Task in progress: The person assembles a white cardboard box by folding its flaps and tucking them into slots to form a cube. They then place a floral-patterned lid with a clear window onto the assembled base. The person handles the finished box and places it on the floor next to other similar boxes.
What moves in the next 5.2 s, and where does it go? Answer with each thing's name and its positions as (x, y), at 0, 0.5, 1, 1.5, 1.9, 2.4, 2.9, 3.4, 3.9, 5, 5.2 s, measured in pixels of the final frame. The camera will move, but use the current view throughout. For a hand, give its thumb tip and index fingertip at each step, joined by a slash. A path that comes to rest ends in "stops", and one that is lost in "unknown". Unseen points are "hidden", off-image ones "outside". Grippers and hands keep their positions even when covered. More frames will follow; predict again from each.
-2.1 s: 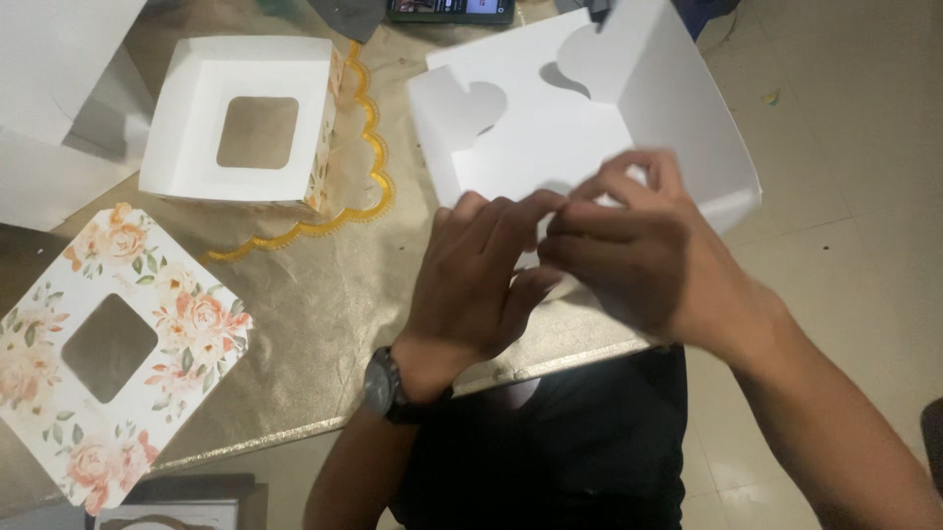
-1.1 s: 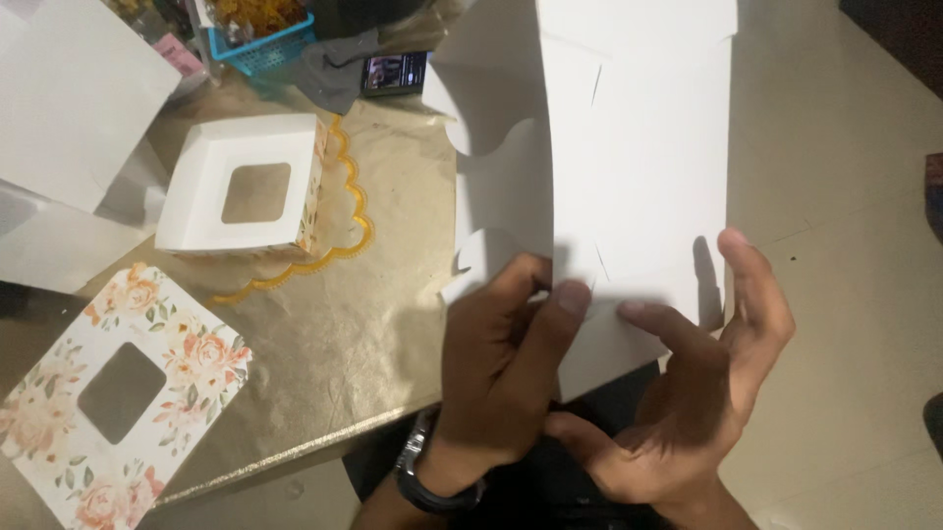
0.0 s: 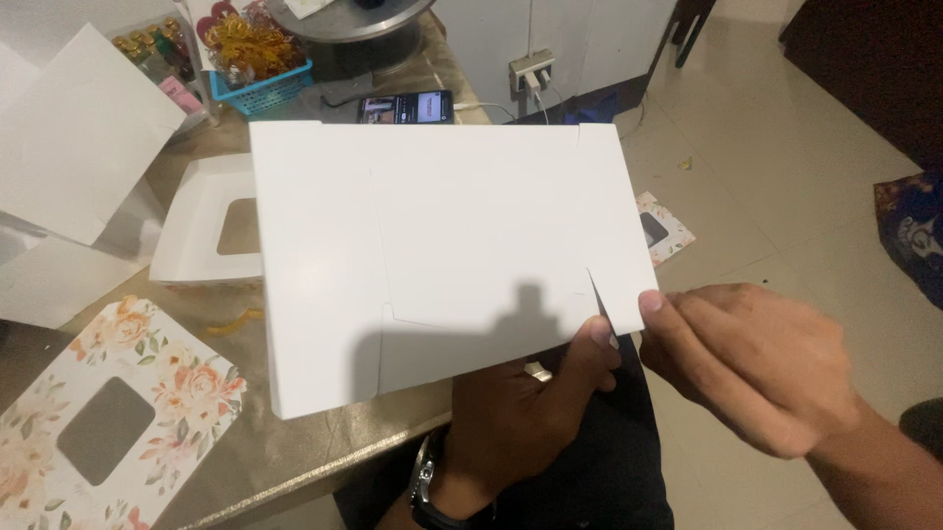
white cardboard box base: (449, 258) (423, 266) (450, 281) (453, 331) (465, 308) (550, 240) (522, 328) (512, 327) (503, 318) (386, 318) (380, 312)
left hand: (606, 326)/(614, 336) (586, 341)/(595, 356) (573, 353)/(585, 341) (612, 384)/(631, 390) (607, 396)/(618, 358) (500, 414)/(480, 336) (396, 289)/(399, 245) (392, 275)/(384, 271) (374, 276)/(377, 264) (375, 422)/(370, 413) (370, 422)/(364, 411)
right hand: (634, 329)/(647, 292) (648, 340)/(642, 322) (689, 363)/(665, 323) (694, 383)/(671, 350) (670, 404)/(644, 319) (704, 129)/(691, 58) (533, 184)/(539, 176) (504, 212)/(498, 206) (488, 190)/(490, 184) (525, 467)/(458, 428) (503, 402)/(476, 390)

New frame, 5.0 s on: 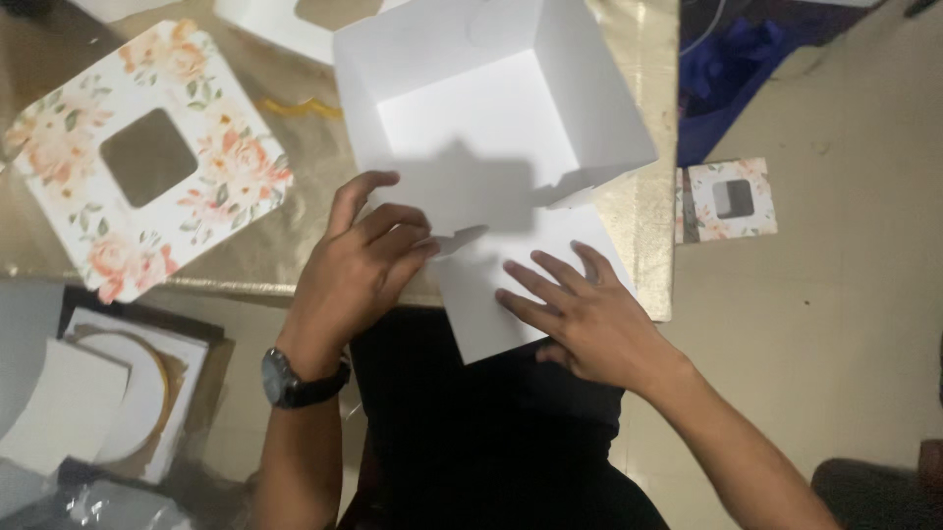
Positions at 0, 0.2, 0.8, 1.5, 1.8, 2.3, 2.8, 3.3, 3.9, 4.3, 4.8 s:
white cardboard box base: (486, 147) (489, 139) (507, 107) (497, 106) (490, 87) (496, 98) (496, 100) (494, 102) (476, 98) (481, 128) (473, 124)
left hand: (431, 252)/(429, 241) (429, 252)/(427, 237) (401, 194)/(392, 184) (354, 206)/(358, 200) (405, 230)/(405, 220) (433, 205)/(437, 188) (392, 242)/(403, 234) (378, 261)/(394, 245) (424, 229)/(436, 212) (475, 269)/(485, 240) (477, 258)/(483, 241)
right hand: (542, 358)/(500, 295) (562, 299)/(541, 274) (590, 213)/(596, 206) (573, 178)/(580, 176) (539, 210)/(551, 201) (500, 249)/(502, 238) (517, 232)/(529, 219) (527, 234)/(527, 219) (472, 256)/(464, 215) (578, 220)/(562, 204) (615, 251)/(623, 260)

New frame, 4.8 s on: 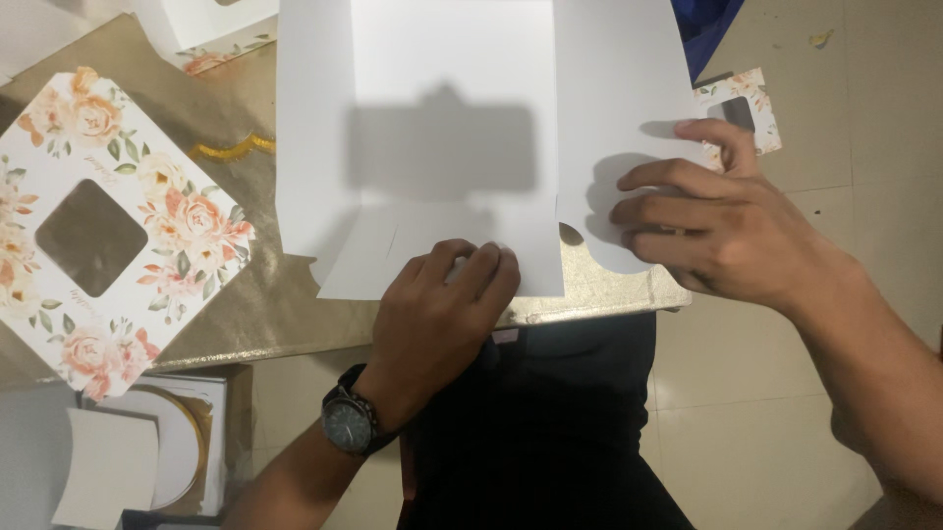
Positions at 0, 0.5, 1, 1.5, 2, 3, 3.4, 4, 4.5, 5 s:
white cardboard box base: (464, 125) (474, 128) (480, 126) (496, 104) (535, 108) (548, 66) (556, 67) (536, 16) (738, 25) outside
left hand: (495, 278)/(500, 260) (495, 274)/(506, 258) (501, 238)/(507, 237) (500, 282)/(523, 173) (477, 286)/(458, 275) (482, 187)/(455, 158) (438, 168)/(463, 99) (571, 138)/(555, 111) (721, 155)/(706, 146) (858, 311)/(825, 345)
right hand: (641, 244)/(652, 255) (675, 257)/(666, 260) (687, 272)/(682, 278) (665, 197)/(666, 196) (569, 239)/(583, 192) (548, 160)/(575, 165) (536, 167)/(561, 171) (612, 108)/(612, 82) (679, 248)/(777, 181) (800, 405)/outside

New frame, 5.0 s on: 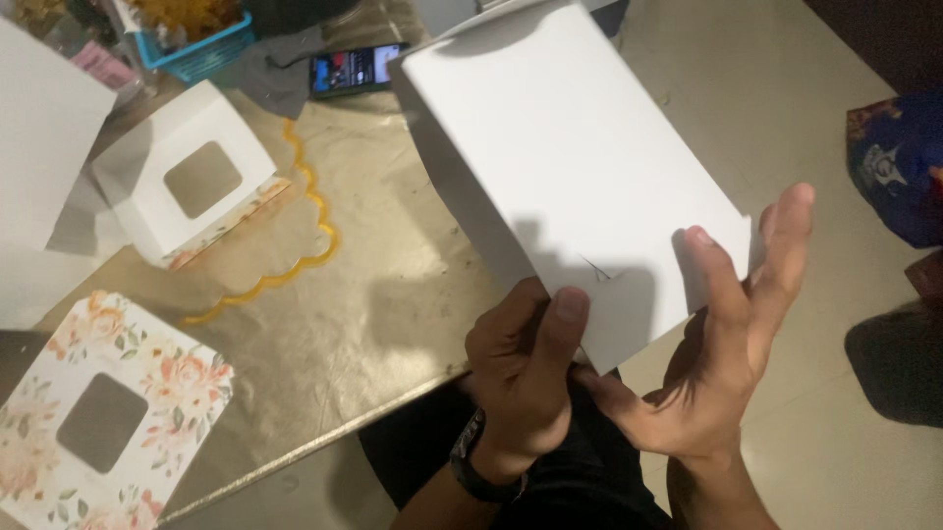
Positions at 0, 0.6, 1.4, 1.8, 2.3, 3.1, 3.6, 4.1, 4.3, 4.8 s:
white cardboard box base: (567, 184) (544, 245) (570, 260) (575, 279) (555, 286) (603, 309) (582, 315) (571, 321) (569, 324) (503, 249)
left hand: (572, 293)/(596, 322) (642, 313)/(644, 291) (660, 327)/(669, 330) (670, 349)/(677, 355) (634, 349)/(654, 360) (546, 405)/(507, 373) (459, 391)/(481, 352) (470, 430)/(473, 403) (482, 444)/(473, 430) (507, 393)/(520, 382)
right hand: (598, 371)/(686, 250) (699, 330)/(704, 278) (712, 344)/(704, 311) (731, 365)/(716, 326) (728, 370)/(701, 335) (719, 278)/(685, 255) (635, 332)/(623, 307) (637, 322)/(618, 300) (642, 334)/(622, 312) (536, 273)/(509, 291)

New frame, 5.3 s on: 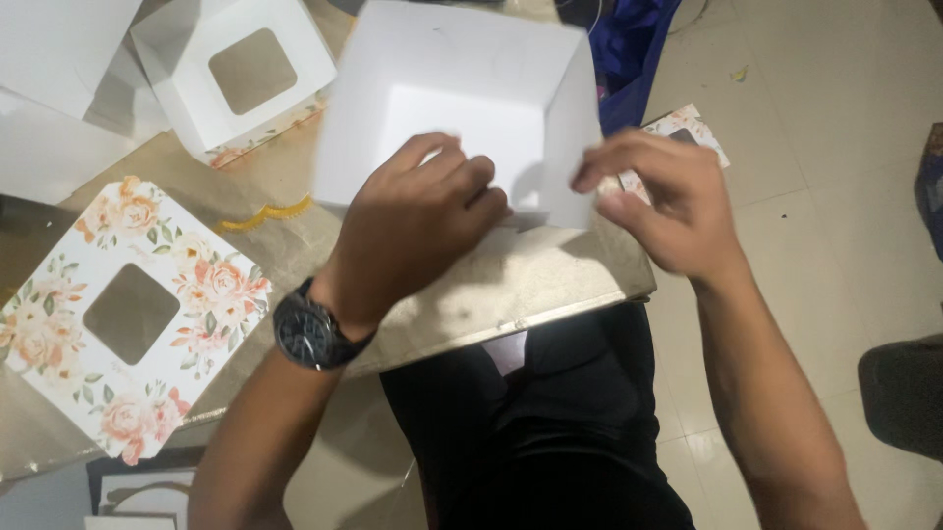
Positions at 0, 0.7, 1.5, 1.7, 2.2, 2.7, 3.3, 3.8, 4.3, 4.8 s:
white cardboard box base: (460, 125) (446, 126) (480, 160) (493, 167) (496, 168) (501, 186) (552, 223) (521, 233) stops
folded floral lid with clear window: (243, 71) (243, 71) (243, 71) (243, 71) (243, 71) (243, 71) (243, 71) (234, 72) (513, 48) (609, 48)
left hand: (522, 211)/(488, 195) (468, 235)/(459, 225) (533, 242)/(525, 239) (539, 245)/(531, 239) (542, 271)/(533, 255) (465, 369)/(395, 294) (438, 334)/(412, 256) (297, 62)/(291, 34) outside (376, 272)/(336, 191)
right hand: (577, 208)/(573, 189) (549, 223)/(550, 218) (598, 225)/(621, 232) (601, 241)/(627, 254) (624, 243)/(643, 234) (673, 296)/(699, 210) (715, 293)/(677, 246) (766, 283)/(693, 245) (792, 51)/outside (720, 38)/(672, 66)

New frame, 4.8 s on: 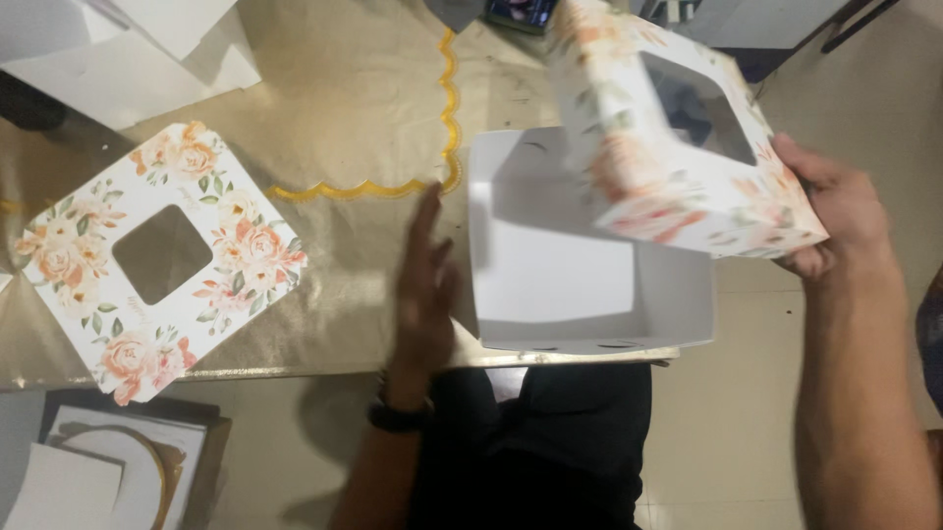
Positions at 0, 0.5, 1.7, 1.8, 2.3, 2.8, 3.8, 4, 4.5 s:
white cardboard box base: (586, 247) (593, 263) (606, 252) (610, 251) (597, 255) (608, 234) (613, 238) (617, 236) (636, 249)
folded floral lid with clear window: (690, 125) (637, 191) (654, 186) (642, 193) (609, 214) (627, 205) (629, 202) (633, 201) (652, 216)
left hand: (459, 260)/(428, 183) (594, 360)/(479, 228) (605, 325)/(505, 234) (606, 323)/(502, 231) (582, 349)/(477, 235) (673, 354)/(663, 290) (695, 318)/(701, 293) (695, 318)/(705, 296) (550, 311)/(514, 278)
right hand: (784, 141)/(736, 154) (750, 159)/(715, 195) (776, 208)/(742, 225) (767, 210)/(728, 218) (740, 245)/(717, 225) (736, 259)/(696, 250) (749, 279)/(706, 264) (751, 281)/(708, 269) (741, 296)/(712, 275)

